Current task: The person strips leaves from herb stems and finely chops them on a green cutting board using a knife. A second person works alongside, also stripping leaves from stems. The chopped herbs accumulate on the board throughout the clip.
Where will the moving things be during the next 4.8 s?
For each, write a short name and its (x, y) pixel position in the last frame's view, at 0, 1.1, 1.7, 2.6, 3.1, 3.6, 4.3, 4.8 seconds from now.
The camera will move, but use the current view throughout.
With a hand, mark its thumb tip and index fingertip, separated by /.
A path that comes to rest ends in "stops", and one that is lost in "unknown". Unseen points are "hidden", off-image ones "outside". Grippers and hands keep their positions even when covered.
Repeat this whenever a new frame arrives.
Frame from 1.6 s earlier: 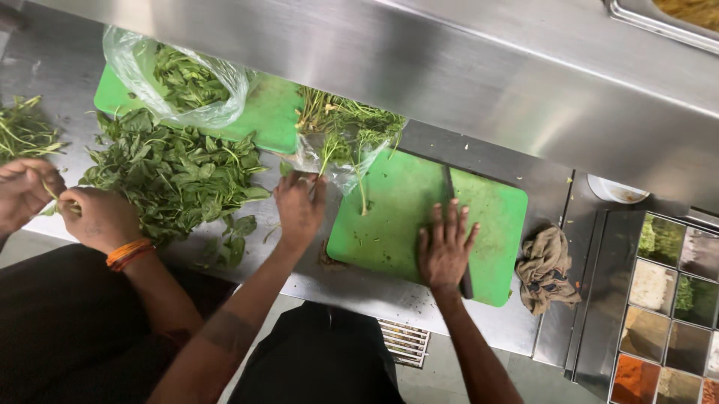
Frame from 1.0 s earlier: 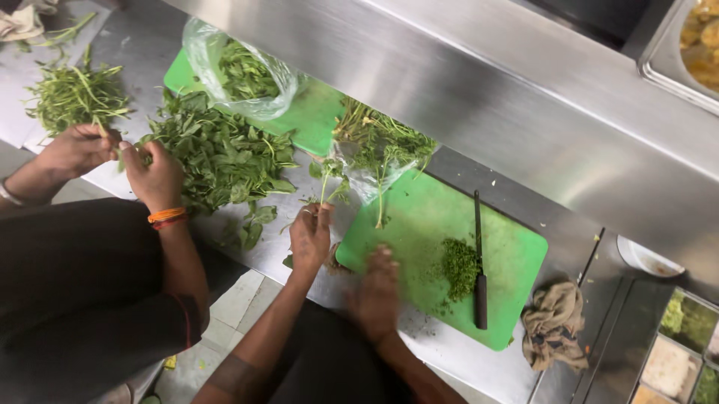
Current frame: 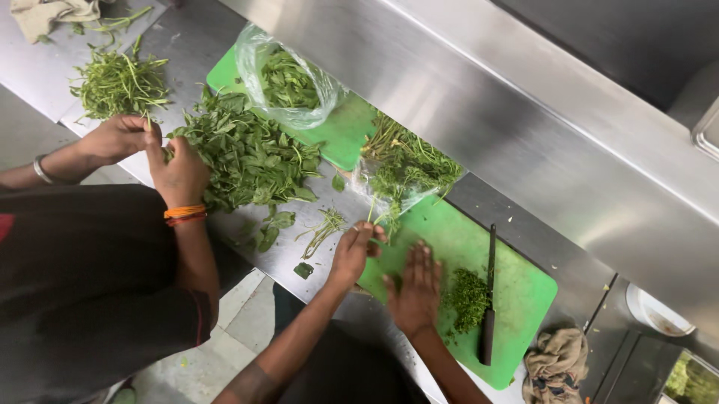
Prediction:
small bunch of leafy coriander sprigs: (382, 202) (378, 256) (414, 285) (344, 253) (405, 257) (405, 261) (408, 274) (364, 247)
left hand: (370, 226)/(382, 232) (386, 270)/(393, 274) (407, 289)/(411, 294) (343, 260)/(353, 267) (397, 262)/(401, 268) (392, 268)/(398, 273) (403, 280)/(405, 288) (369, 255)/(376, 257)
right hand: (385, 275)/(414, 246) (508, 304)/(501, 298) (410, 305)/(410, 302) (402, 196)/(407, 197) (412, 277)/(410, 279) (419, 281)/(413, 285) (414, 291)/(410, 295) (491, 289)/(482, 286)

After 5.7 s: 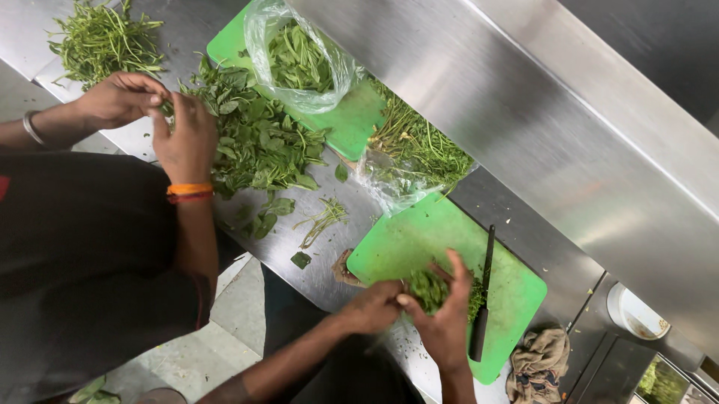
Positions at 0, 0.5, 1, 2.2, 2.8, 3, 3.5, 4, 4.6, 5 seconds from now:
small bunch of leafy coriander sprigs: (420, 292) (386, 280) (353, 253) (390, 252) (409, 265) (408, 269) (360, 244) (400, 255) (413, 286) (423, 306)
left hand: (406, 302)/(408, 302) (379, 291)/(377, 295) (356, 257)/(362, 272) (389, 255)/(398, 267) (401, 269)/(403, 280) (400, 272)/(402, 274) (364, 249)/(374, 252) (396, 266)/(394, 283) (405, 295)/(410, 300) (411, 315)/(403, 322)
right hand: (405, 294)/(447, 262) (409, 224)/(407, 220) (442, 132)/(446, 129) (400, 292)/(405, 285) (408, 281)/(405, 286) (408, 284)/(405, 289) (498, 286)/(491, 282) (407, 275)/(402, 270) (403, 294)/(447, 257) (417, 285)/(418, 294)

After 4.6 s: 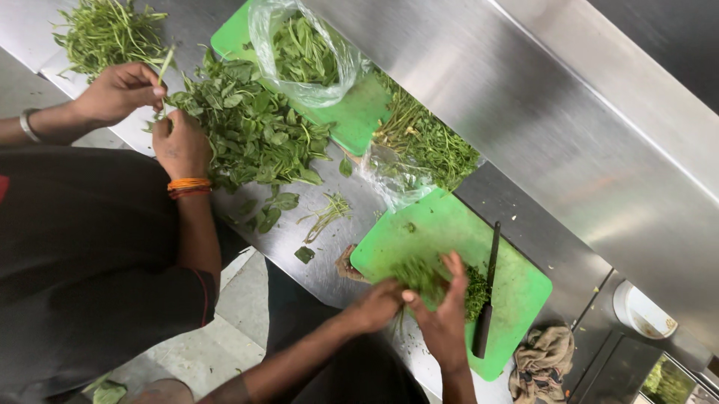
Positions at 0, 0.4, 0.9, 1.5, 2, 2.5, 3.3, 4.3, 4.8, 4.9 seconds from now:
small bunch of leafy coriander sprigs: (417, 282) (427, 303) (400, 271) (376, 244) (399, 246) (415, 249) (409, 248) (417, 258) (420, 282) (416, 276)
left hand: (409, 291)/(414, 296) (414, 311)/(406, 318) (391, 281)/(386, 290) (381, 246)/(389, 260) (403, 252)/(414, 264) (414, 254)/(423, 266) (413, 255)/(422, 270) (416, 266)/(417, 287) (411, 312)/(414, 317) (407, 302)/(405, 307)
right hand: (406, 291)/(452, 253) (421, 281)/(421, 290) (449, 218)/(439, 219) (490, 228)/(494, 219) (453, 269)/(452, 261) (439, 273)/(445, 265) (449, 283)/(446, 275) (422, 279)/(427, 274) (409, 263)/(410, 269) (404, 260)/(407, 266)

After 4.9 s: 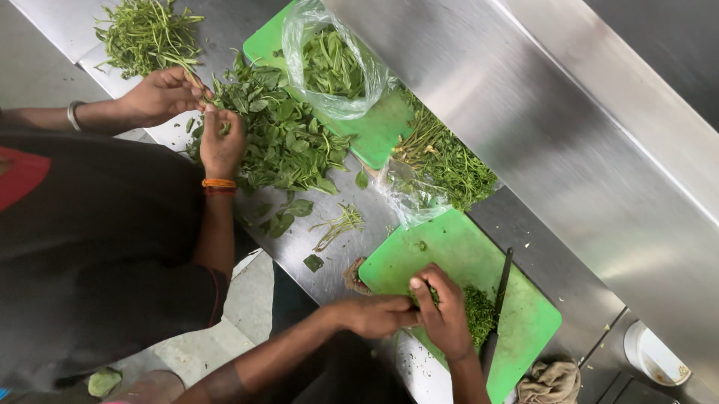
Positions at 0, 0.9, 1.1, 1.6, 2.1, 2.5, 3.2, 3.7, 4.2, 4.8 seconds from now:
small bunch of leafy coriander sprigs: (425, 297) (370, 276) (367, 269) (397, 241) (410, 188) (398, 237) (419, 256) (423, 263) (419, 259) (423, 268)
left hand: (412, 323)/(410, 327) (373, 279)/(374, 298) (369, 273)/(374, 291) (398, 242)/(406, 256) (403, 181)/(415, 188) (400, 245)/(406, 257) (415, 261)/(422, 275) (423, 265)/(427, 280) (419, 266)/(427, 278) (426, 277)/(432, 285)
right hand: (415, 280)/(417, 287) (476, 152)/(481, 153) (489, 181)/(487, 176) (457, 234)/(460, 224) (471, 252)/(474, 238) (472, 269)/(467, 262) (445, 285)/(439, 279) (439, 290)/(433, 294) stops

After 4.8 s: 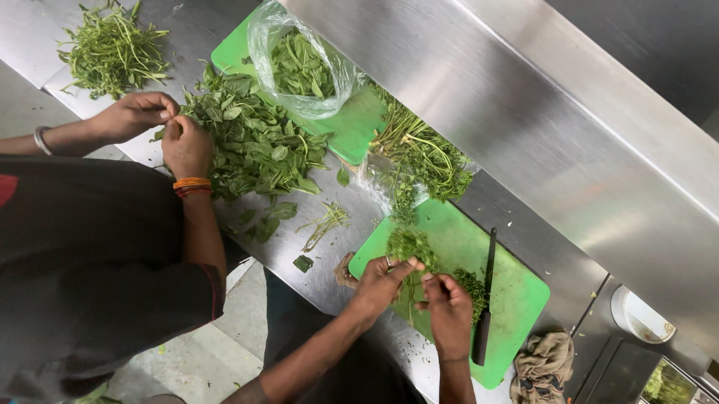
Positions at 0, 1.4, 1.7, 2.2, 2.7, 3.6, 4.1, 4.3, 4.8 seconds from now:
small bunch of leafy coriander sprigs: (410, 255) (416, 261) (423, 266) (417, 263) (417, 261) (393, 239) (419, 269) (424, 279) (425, 284)
left hand: (413, 263)/(420, 270) (416, 264)/(414, 278) (422, 272)/(424, 284) (419, 272)/(408, 290) (419, 268)/(421, 296) (395, 253)/(403, 260) (411, 280)/(412, 289) (413, 287)/(416, 293) (413, 295)/(417, 303)
right hand: (428, 275)/(423, 278) (428, 281)/(428, 278) (432, 282)/(430, 282) (429, 281)/(429, 285) (434, 281)/(433, 289) (447, 289)/(444, 284) (432, 293)/(444, 278) (438, 302)/(444, 257) (432, 303)/(434, 261)

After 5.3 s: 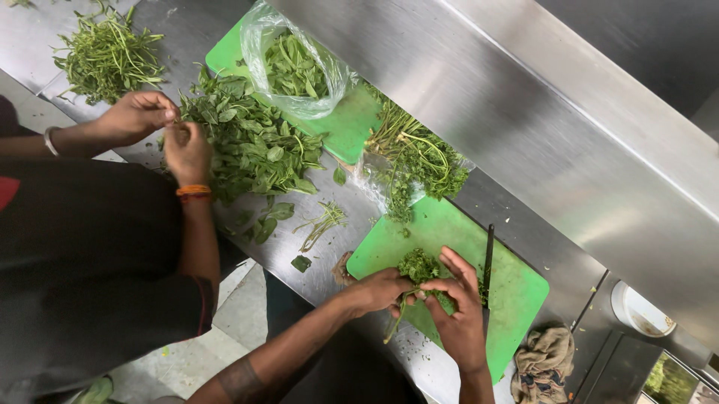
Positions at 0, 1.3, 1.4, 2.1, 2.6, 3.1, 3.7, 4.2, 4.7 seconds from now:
small bunch of leafy coriander sprigs: (418, 273) (426, 295) (426, 293) (387, 274) (346, 250) (348, 242) (384, 189) (337, 184) (343, 199)
left hand: (413, 287)/(416, 299) (414, 308)/(417, 309) (412, 309)/(406, 310) (378, 289)/(379, 299) (345, 258)/(352, 274) (349, 251)/(356, 265) (385, 195)/(393, 203) (343, 191)/(354, 189) (350, 212)/(360, 213)
right hand: (422, 296)/(422, 282) (431, 295)/(428, 295) (431, 291)/(428, 290) (404, 247)/(397, 246) (389, 204)/(401, 193) (413, 191)/(418, 188) (403, 217)/(408, 210) (425, 189)/(445, 169) (421, 222)/(415, 213)

